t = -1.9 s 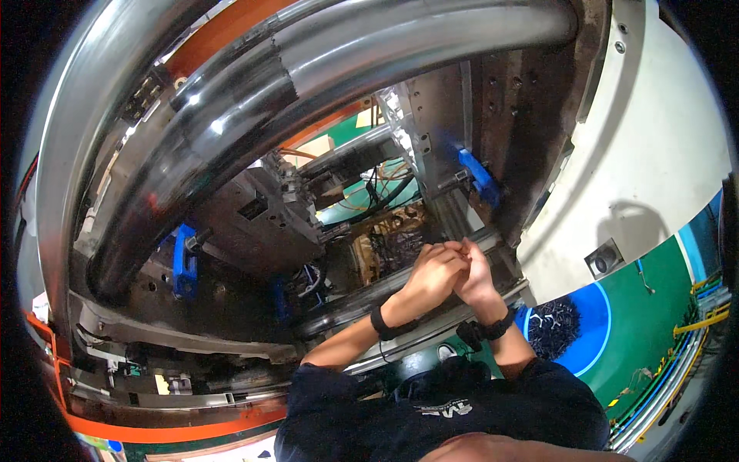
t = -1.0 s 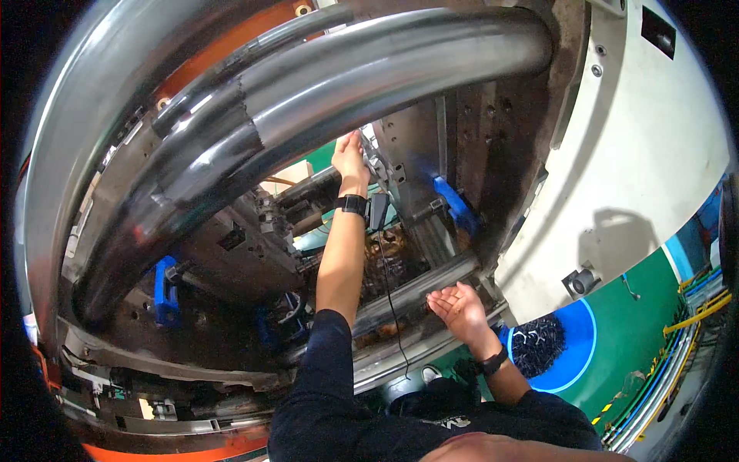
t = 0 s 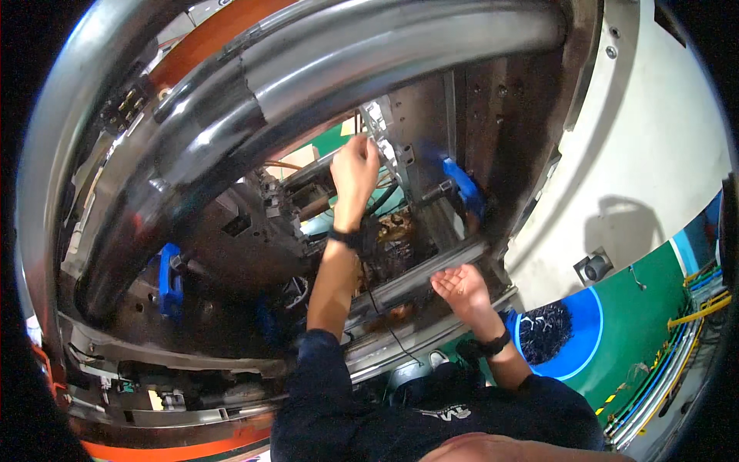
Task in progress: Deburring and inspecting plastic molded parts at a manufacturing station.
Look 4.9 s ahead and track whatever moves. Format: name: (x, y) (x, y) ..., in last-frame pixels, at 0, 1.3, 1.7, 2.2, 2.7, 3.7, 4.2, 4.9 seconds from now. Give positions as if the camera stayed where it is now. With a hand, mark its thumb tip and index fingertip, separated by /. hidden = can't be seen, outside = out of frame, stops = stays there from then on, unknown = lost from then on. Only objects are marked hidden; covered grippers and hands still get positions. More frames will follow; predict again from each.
orange sliding safety door with window: (179, 448) (179, 448) (179, 448) (179, 448) (179, 448) (289, 392) (339, 337) (348, 314)
handful of small brass inserts: (463, 290) (457, 296) (459, 297) (444, 320) (458, 342) (477, 370) hidden hidden
left hand: (368, 146)/(368, 144) (363, 126)/(363, 126) (372, 131)/(369, 124) (389, 289)/(394, 283) (321, 442)/(312, 440) (439, 382)/(423, 373) (536, 343)/(515, 324) outside
right hand: (462, 262)/(449, 272) (460, 267)/(448, 278) (459, 269)/(446, 280) (443, 292)/(432, 305) (380, 395)/(381, 411) (467, 357)/(464, 366) (481, 343)/(475, 347) (399, 392)/(403, 396)

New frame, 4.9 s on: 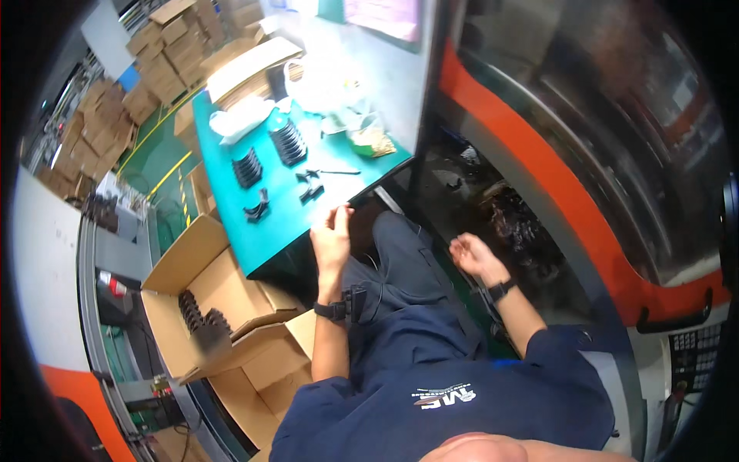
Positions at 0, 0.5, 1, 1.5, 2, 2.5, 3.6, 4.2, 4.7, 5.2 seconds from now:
deburring knife with taped handle: (335, 171) (335, 171) (336, 170) (364, 180) (378, 179) (380, 184) (390, 188) (389, 200) (372, 205) (395, 183)
black curved plastic clamp: (311, 177) (311, 177) (311, 177) (334, 183) (340, 205) (343, 211) (349, 205) (341, 205) (350, 233) (355, 202)
left hand: (349, 207)/(354, 205) (304, 219)/(308, 218) (332, 183)/(325, 182) (333, 198)/(328, 192) (332, 225)/(330, 206) (347, 225)/(314, 203) (347, 228)/(324, 210) (331, 221)/(316, 216) (345, 214)/(344, 201) (342, 221)/(337, 214)
right hand: (462, 236)/(458, 241) (380, 101)/(380, 115) (344, 170)/(343, 162) (362, 179)/(367, 179) (376, 186)/(373, 197) (361, 205)/(357, 197) (371, 213)/(365, 198) (366, 230)/(354, 212) (359, 224)/(355, 233) (375, 189)/(369, 198)

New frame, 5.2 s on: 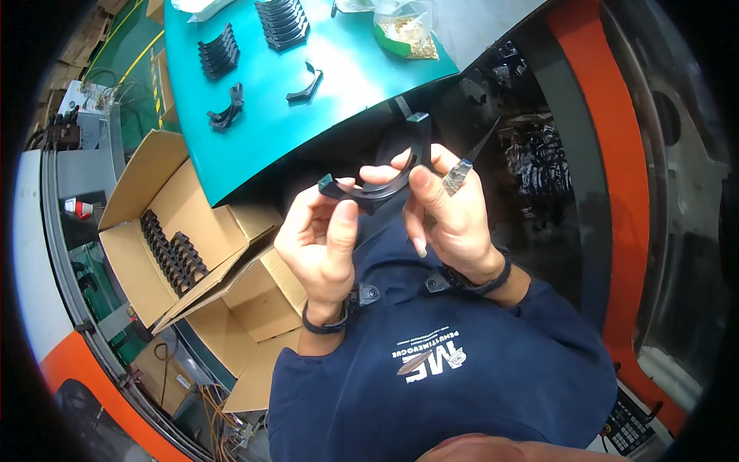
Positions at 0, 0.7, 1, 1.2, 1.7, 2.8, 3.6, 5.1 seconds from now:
deburring knife with taped handle: (462, 171) (466, 184) (488, 204) (489, 204) (474, 194) stops
black curved plastic clamp: (383, 188) (381, 207) (387, 210) (390, 213) (392, 215) (397, 212) stops
left hand: (351, 204)/(342, 178) (330, 227)/(321, 193) (365, 248)/(320, 202) (374, 250)/(328, 212) (382, 256)/(332, 222) (397, 253)/(357, 232) (393, 253)/(357, 231) (390, 253)/(346, 228)
right hand: (423, 168)/(402, 167) (424, 198)/(402, 164) (434, 228)/(411, 163) (435, 226)/(410, 167) (429, 211)/(401, 169) (417, 226)/(403, 170) (416, 224)/(404, 171) (414, 219)/(406, 163)

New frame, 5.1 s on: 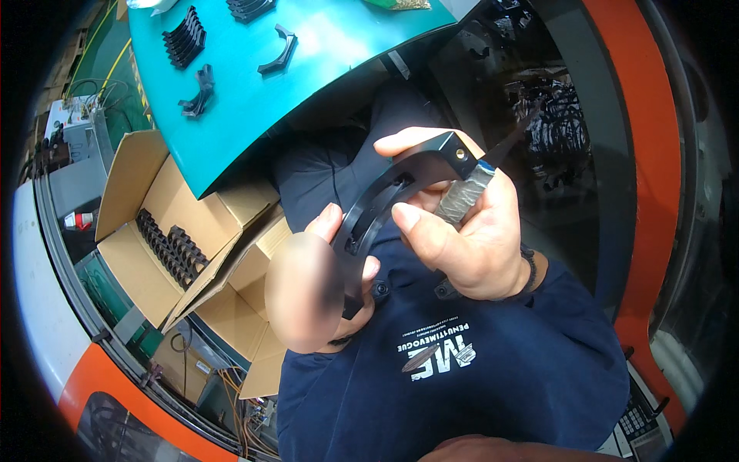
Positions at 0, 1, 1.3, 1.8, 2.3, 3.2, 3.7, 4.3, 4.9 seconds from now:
deburring knife with taped handle: (476, 181) (489, 183) (483, 188) (479, 187) (482, 181) (476, 194) (467, 185) (466, 141) (490, 141)
black curved plastic clamp: (379, 202) (384, 221) (379, 223) (382, 218) (383, 211) (366, 206) (366, 199) (366, 166) (353, 163)
left hand: (379, 248)/(314, 232) (399, 267)/(317, 248) (405, 322)/(308, 251) (400, 272)/(329, 265) (398, 264)/(328, 252) (341, 245)/(290, 195) (351, 236)/(296, 204) (365, 203)/(314, 182) (331, 197)/(297, 163)
right hand: (401, 214)/(387, 139) (399, 216)/(380, 151) (402, 217)/(373, 148) (404, 219)/(375, 145) (404, 213)/(379, 140) (396, 226)/(387, 144) (386, 226)/(376, 135) (400, 158)/(385, 101) (405, 157)/(395, 106)

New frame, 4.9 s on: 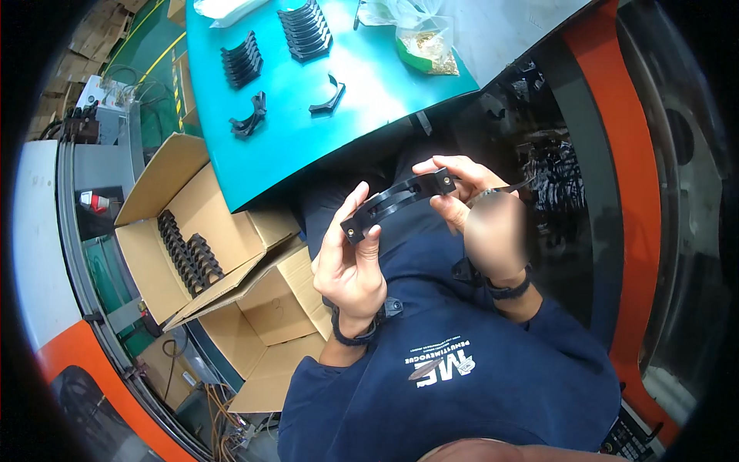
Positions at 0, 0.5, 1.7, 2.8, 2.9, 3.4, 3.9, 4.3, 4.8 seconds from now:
deburring knife with taped handle: (499, 192) (484, 194) (424, 240) (423, 236) (423, 236) (456, 206) (458, 197) (459, 197) (466, 202)
black curved plastic clamp: (396, 200) (391, 221) (361, 240) (360, 240) (360, 242) (362, 231) (375, 231) (376, 232) (388, 221)
left hand: (376, 223)/(352, 193) (389, 243)/(345, 218) (379, 279)/(319, 268) (382, 270)/(323, 263) (379, 266)/(329, 265) (358, 253)/(305, 226) (350, 234)/(320, 192) (353, 238)/(316, 197) (384, 238)/(338, 209)
right hand: (435, 200)/(433, 160) (429, 210)/(424, 165) (416, 252)/(430, 209) unknown

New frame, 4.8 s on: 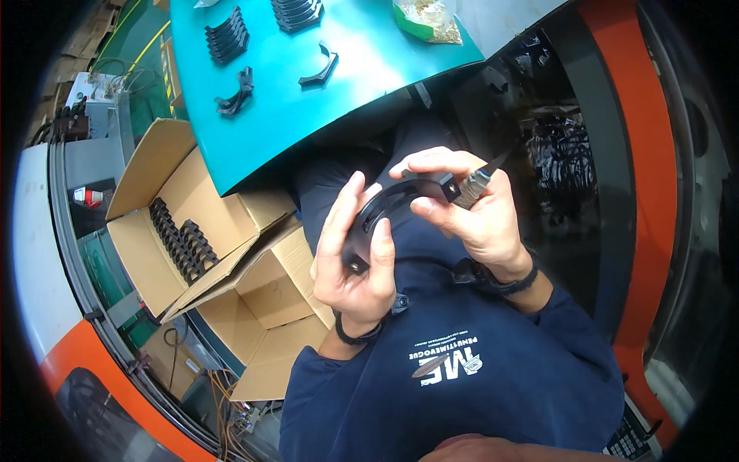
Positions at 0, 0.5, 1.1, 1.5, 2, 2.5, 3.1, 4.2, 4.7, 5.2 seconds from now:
deburring knife with taped handle: (477, 182) (475, 184) (476, 176) (473, 176) (468, 172) (470, 170) (489, 160) (461, 151) (509, 175) (506, 204)
black curved plastic clamp: (387, 203) (387, 212) (398, 213) (397, 216) (395, 214) (393, 212) (426, 168) (303, 21) stops
black curved plastic clamp: (324, 70) (324, 70) (324, 70) (324, 70) (324, 70) (324, 70) (324, 70) (369, 131) (414, 222) (396, 227)
left hand: (382, 222)/(329, 191) (383, 242)/(340, 188) (436, 254)/(384, 214) (444, 254)/(390, 221) (439, 254)/(383, 218) (403, 235)/(369, 204) (364, 190)/(347, 155) (379, 139)/(379, 128) (419, 235)/(357, 174) (391, 239)/(314, 187)
right hand: (416, 209)/(408, 164) (414, 214)/(410, 169) (422, 187)/(408, 165) (423, 180)/(400, 162) (421, 180)/(402, 168) (422, 191)/(409, 162) (447, 175)/(447, 154) (440, 156)/(426, 151) (455, 186)/(438, 170) (440, 224)/(431, 174)

